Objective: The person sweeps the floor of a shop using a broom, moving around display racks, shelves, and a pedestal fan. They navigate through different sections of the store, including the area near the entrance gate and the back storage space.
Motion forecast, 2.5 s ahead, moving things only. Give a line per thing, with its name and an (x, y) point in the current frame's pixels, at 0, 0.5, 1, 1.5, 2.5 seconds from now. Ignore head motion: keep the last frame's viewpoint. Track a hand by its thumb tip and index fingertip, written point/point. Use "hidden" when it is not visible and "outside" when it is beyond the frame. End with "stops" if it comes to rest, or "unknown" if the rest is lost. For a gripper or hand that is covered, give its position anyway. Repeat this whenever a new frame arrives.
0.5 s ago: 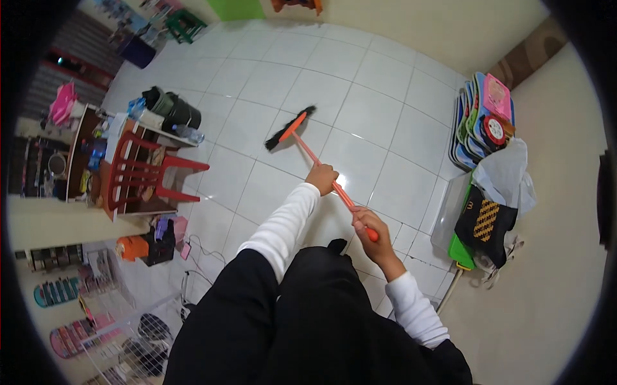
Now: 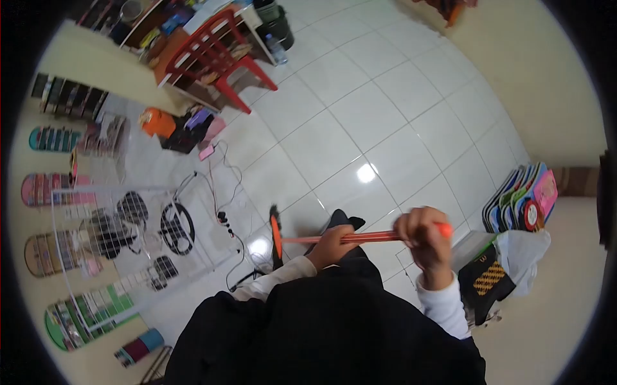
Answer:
orange broom with black bristles: (307, 240) (317, 179) (241, 151) (216, 161) (216, 124)
left hand: (362, 242)/(349, 241) (357, 182)/(350, 184) (312, 155)/(295, 162) (253, 157)/(252, 162) (255, 129)/(252, 133)
right hand: (433, 227)/(427, 238) (342, 216)/(361, 213) (251, 135)/(285, 131) (223, 120)/(228, 124) (236, 95)/(240, 103)

